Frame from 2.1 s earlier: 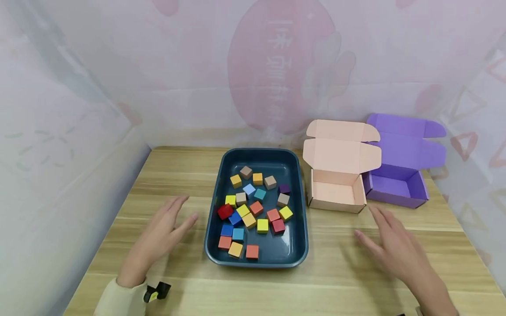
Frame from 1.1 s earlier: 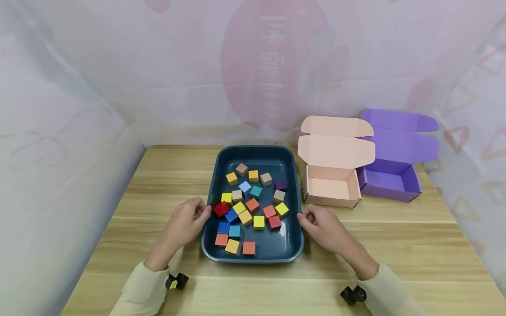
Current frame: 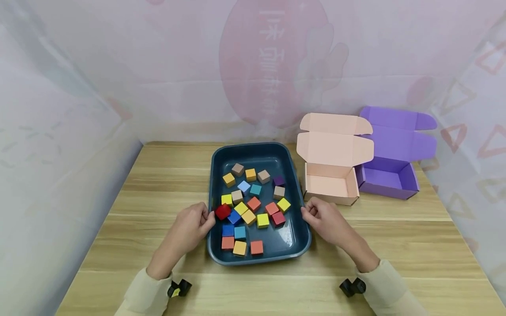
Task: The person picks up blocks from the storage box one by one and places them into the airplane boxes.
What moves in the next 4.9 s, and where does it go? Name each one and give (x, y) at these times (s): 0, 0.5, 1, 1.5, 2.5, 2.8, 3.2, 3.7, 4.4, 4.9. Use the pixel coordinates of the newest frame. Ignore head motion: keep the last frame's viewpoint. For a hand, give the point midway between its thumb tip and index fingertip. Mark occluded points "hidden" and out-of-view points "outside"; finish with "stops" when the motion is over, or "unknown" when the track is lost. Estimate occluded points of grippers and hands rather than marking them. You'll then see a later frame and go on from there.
yellow block: (284, 205) (284, 205) (283, 206) (283, 206) (318, 168) (317, 172) (312, 175) stops
left hand: (205, 217) (210, 212) (218, 226) stops
right hand: (297, 213) (290, 206) (274, 206) (275, 205) (313, 172) (311, 175) (303, 176) (304, 176) (304, 175) (287, 189)

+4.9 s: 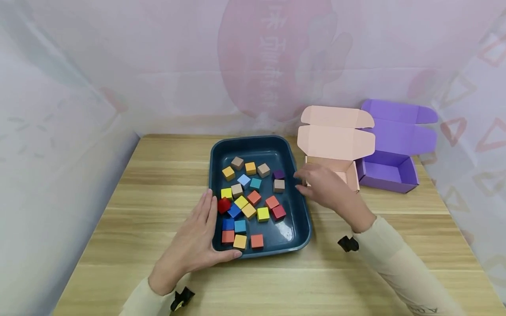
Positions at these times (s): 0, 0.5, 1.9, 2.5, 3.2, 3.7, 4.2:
red block: (279, 212) (278, 212) (292, 194) (326, 166) (322, 170) stops
right hand: (288, 184) (274, 215) (285, 196) (319, 170) (311, 170) stops

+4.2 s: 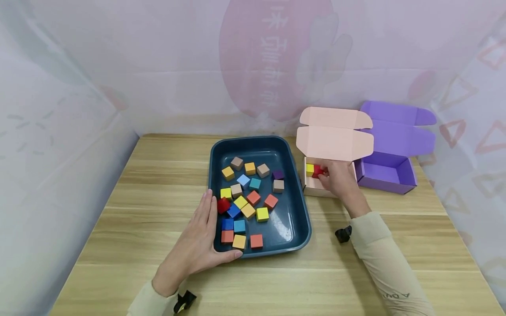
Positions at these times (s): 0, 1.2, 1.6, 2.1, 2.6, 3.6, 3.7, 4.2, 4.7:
orange block: (270, 202) (270, 202) (270, 202) (271, 202) (279, 194) (334, 170) (333, 171) (329, 170) (328, 169)
right hand: (312, 173) (274, 193) (266, 203) (263, 203) (272, 196) (326, 175) (324, 176) (319, 174) (321, 170)

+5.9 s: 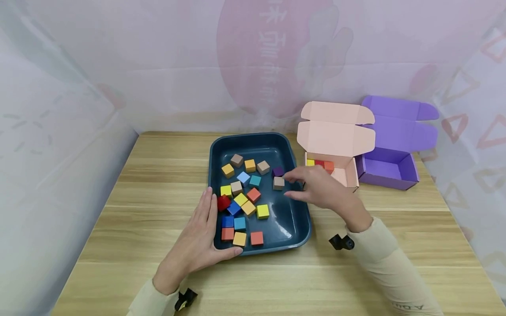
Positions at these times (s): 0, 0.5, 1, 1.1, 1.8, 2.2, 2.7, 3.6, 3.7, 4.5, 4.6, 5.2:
yellow block: (263, 211) (263, 211) (263, 211) (263, 210) (279, 193) (311, 169) (342, 163) (338, 167) stops
right hand: (277, 187) (262, 206) (258, 211) (258, 211) (275, 195) (308, 173) (338, 166) (335, 172) (335, 172) stops

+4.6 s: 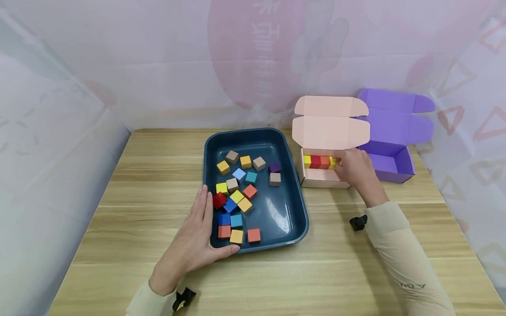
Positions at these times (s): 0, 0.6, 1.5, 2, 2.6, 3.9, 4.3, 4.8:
orange block: (250, 191) (250, 191) (250, 191) (250, 191) (250, 193) (306, 167) (314, 167) (309, 170)
right hand: (334, 165) (333, 164) (262, 195) (247, 192) (245, 194) (303, 169) (311, 169) (304, 172)

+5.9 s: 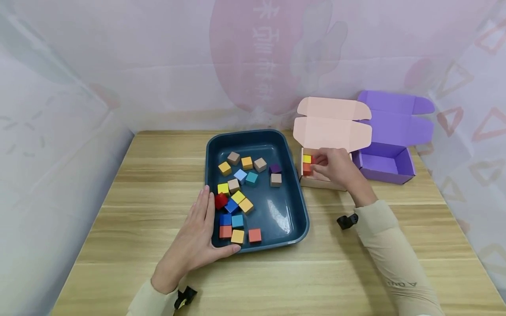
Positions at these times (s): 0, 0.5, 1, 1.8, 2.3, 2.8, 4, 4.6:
plain wooden block: (276, 179) (276, 179) (276, 179) (272, 183) (278, 178) (314, 163) (306, 175) (308, 175)
right hand: (304, 165) (282, 167) (271, 179) (267, 184) (276, 178) (310, 166) (305, 178) (305, 180)

